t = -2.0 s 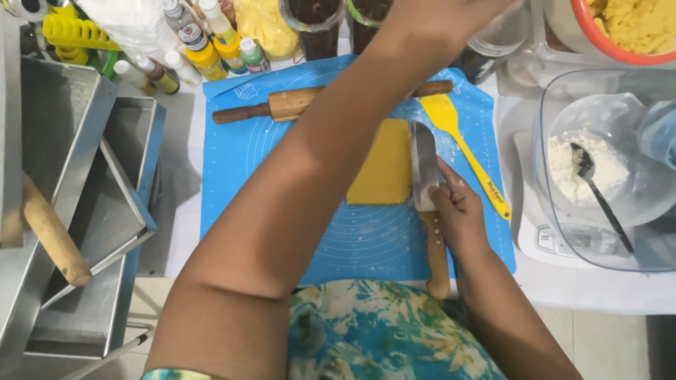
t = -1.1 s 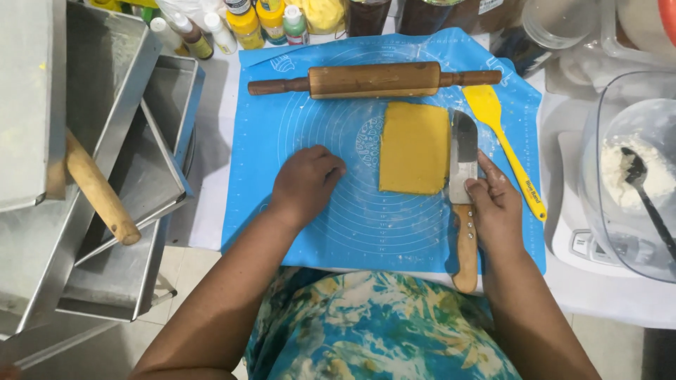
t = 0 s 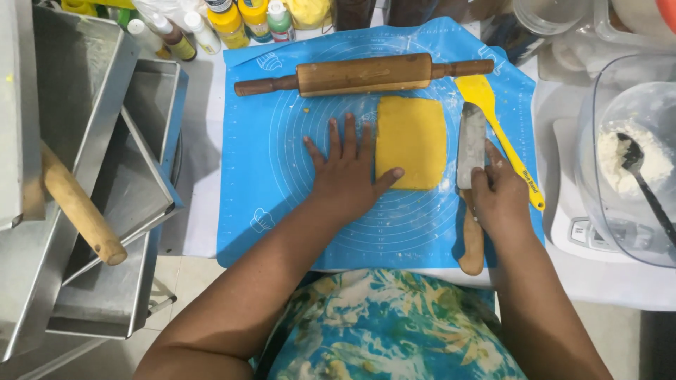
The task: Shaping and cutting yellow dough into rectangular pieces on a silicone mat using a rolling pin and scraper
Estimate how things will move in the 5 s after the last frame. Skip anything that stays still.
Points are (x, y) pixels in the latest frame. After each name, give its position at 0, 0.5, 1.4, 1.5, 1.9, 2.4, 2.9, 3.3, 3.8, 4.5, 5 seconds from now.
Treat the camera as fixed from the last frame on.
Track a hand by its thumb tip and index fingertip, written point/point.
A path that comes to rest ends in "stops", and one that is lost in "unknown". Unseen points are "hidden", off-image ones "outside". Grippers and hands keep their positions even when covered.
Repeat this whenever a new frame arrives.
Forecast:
wooden-handled metal palette knife: (470, 187) (467, 188) (469, 189) (469, 189) (469, 189) (467, 190) (466, 191) (466, 189) (468, 191) (460, 182) (454, 186)
left hand: (403, 172)/(365, 127) (406, 188)/(367, 137) (410, 190)/(374, 136) (408, 185)/(371, 134) (409, 167)/(369, 118) (432, 168)/(391, 110) (448, 168)/(406, 107) (467, 172)/(435, 111) (471, 166)/(452, 110) (446, 157)/(442, 119) (444, 157)/(442, 118)
right hand: (479, 166)/(488, 138) (479, 169)/(487, 144) (479, 169)/(485, 144) (480, 168)/(486, 145) (480, 170)/(486, 146) (482, 171)/(487, 146) (482, 171)/(486, 148) (483, 170)/(486, 146) (482, 171)/(485, 147) (457, 175)/(470, 139) (451, 170)/(460, 137)

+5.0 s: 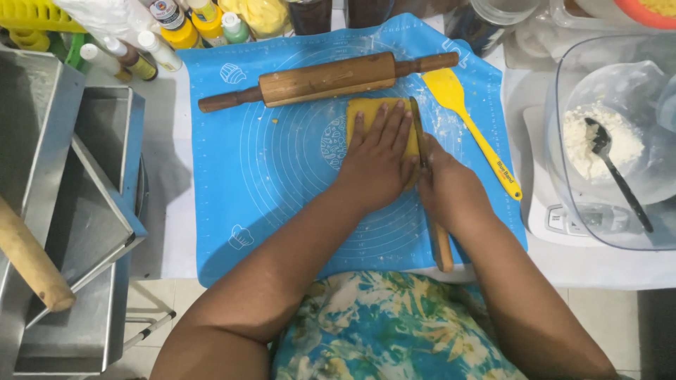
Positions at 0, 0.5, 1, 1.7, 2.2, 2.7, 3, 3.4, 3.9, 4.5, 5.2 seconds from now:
wooden-handled metal palette knife: (429, 182) (427, 192) (424, 200) (429, 197) (445, 191) (446, 191) (444, 191) (444, 192) (429, 194) (419, 188) (451, 176)
left hand: (416, 154)/(411, 114) (415, 154)/(411, 114) (413, 151)/(410, 113) (412, 151)/(410, 113) (438, 152)/(427, 108) (443, 153)/(418, 105) (449, 157)/(417, 105) (447, 157)/(420, 108) (353, 149)/(341, 116) (360, 154)/(343, 119) (340, 203)/(334, 176)
right hand: (423, 166)/(431, 132) (421, 182)/(427, 145) (421, 188)/(428, 150) (425, 182)/(431, 146) (450, 174)/(460, 142) (450, 176)/(458, 144) (449, 176)/(456, 145) (449, 176)/(456, 145) (427, 179)/(430, 146) (411, 180)/(416, 141) (450, 181)/(447, 169)

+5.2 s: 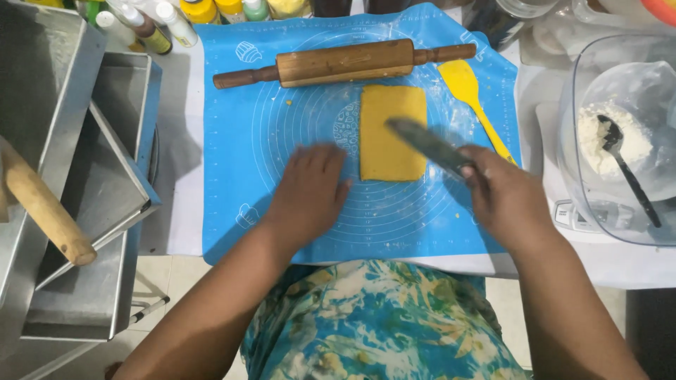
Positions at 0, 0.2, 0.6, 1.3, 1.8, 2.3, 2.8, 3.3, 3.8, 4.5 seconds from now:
wooden-handled metal palette knife: (465, 167) (440, 188) (428, 190) (438, 178) (441, 175) (441, 170) (437, 171) (441, 166) (449, 158) (497, 131)
left hand: (352, 188)/(347, 161) (369, 249)/(371, 235) (383, 256)/(403, 224) (384, 259)/(405, 224) (384, 260)/(406, 225) (385, 263)/(405, 225) (384, 264)/(406, 227) (385, 265)/(406, 228) (386, 263)/(407, 228) (385, 239)/(405, 207)
right hand: (463, 172)/(460, 159) (436, 189)/(428, 186) (430, 190)/(413, 184) (435, 183)/(416, 181) (441, 179)/(422, 177) (443, 176)/(423, 172) (437, 177)/(420, 172) (443, 170)/(425, 166) (429, 150)/(435, 141) (496, 118)/(502, 114)

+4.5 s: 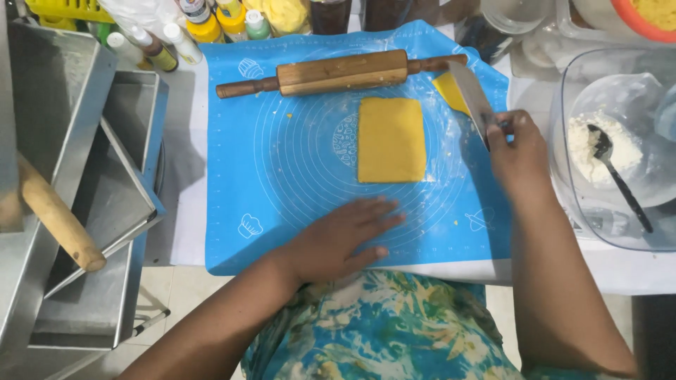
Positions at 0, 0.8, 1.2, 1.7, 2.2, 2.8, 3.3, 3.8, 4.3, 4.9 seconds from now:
wooden-handled metal palette knife: (492, 139) hidden hidden hidden (487, 157) stops
wooden rolling pin: (342, 72) (343, 69) (382, 87) (398, 113) (398, 122) (396, 132) (397, 141) (398, 152) (396, 163) (397, 177)
left hand: (383, 246)/(402, 214) (307, 97)/(291, 59) (332, 108)/(325, 60) (355, 125)/(348, 90) (354, 122)/(350, 101) (368, 121)/(367, 101) (361, 117)/(359, 97) (356, 133)/(355, 106) (365, 173)/(354, 141) (362, 196)/(356, 158)
right hand: (490, 127)/(496, 123) (426, 80)/(401, 39) (461, 105)/(444, 66) (467, 123)/(450, 94) (441, 129)/(443, 105) (440, 129)/(437, 111) (436, 131)/(434, 114) (428, 144)/(422, 123) (420, 178)/(418, 140) (420, 193)/(414, 156)

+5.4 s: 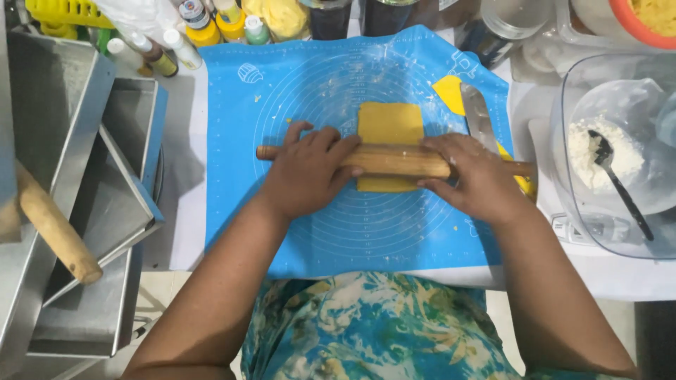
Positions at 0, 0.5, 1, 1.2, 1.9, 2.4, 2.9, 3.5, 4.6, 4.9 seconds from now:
wooden-handled metal palette knife: (487, 164) (487, 164) (487, 164) (487, 164) (487, 164) (487, 162) (487, 159) (492, 164) (431, 197) (432, 195)
wooden rolling pin: (393, 160) (394, 139) (397, 121) (396, 110) (395, 90) (389, 65) stops
left hand: (354, 168)/(358, 139) (357, 130)/(351, 104) (378, 117)/(369, 97) (374, 86)/(366, 77) (344, 101)/(340, 72) (340, 68)/(337, 45) (360, 132)/(353, 107) (375, 144)/(355, 112) stops
right hand: (423, 182)/(420, 140) (428, 148)/(425, 114) (413, 126)/(421, 97) (418, 99)/(425, 80) (428, 111)/(428, 80) (427, 71)/(427, 44) (477, 160)/(488, 136) (488, 164)/(508, 140) (431, 192)/(438, 162) (432, 193)/(437, 158)

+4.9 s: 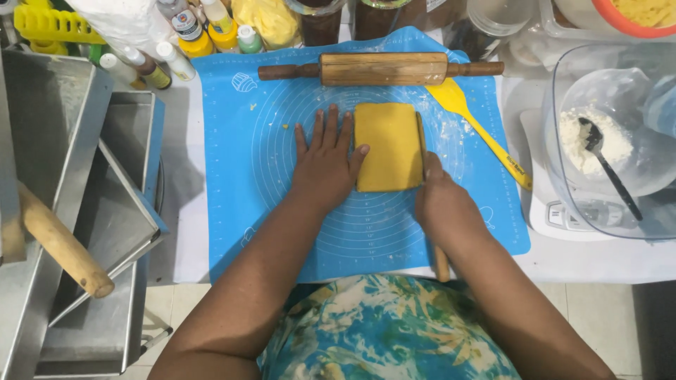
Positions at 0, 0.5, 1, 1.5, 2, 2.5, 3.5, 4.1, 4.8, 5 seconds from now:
wooden-handled metal palette knife: (429, 193) (428, 194) (428, 197) (433, 180) (453, 172) (453, 165) (435, 175) stops
left hand: (368, 144)/(349, 116) (369, 145)/(349, 116) (368, 146)/(349, 116) (368, 144)/(349, 115) (361, 141)/(346, 116) (326, 159)/(318, 128) (320, 157)/(310, 129) stops
right hand: (429, 191)/(431, 157) (431, 188)/(437, 161) (425, 194)/(433, 161) (430, 172)/(435, 147) (457, 164)/(455, 138) (445, 166)/(443, 157) (426, 177)/(421, 174) stops

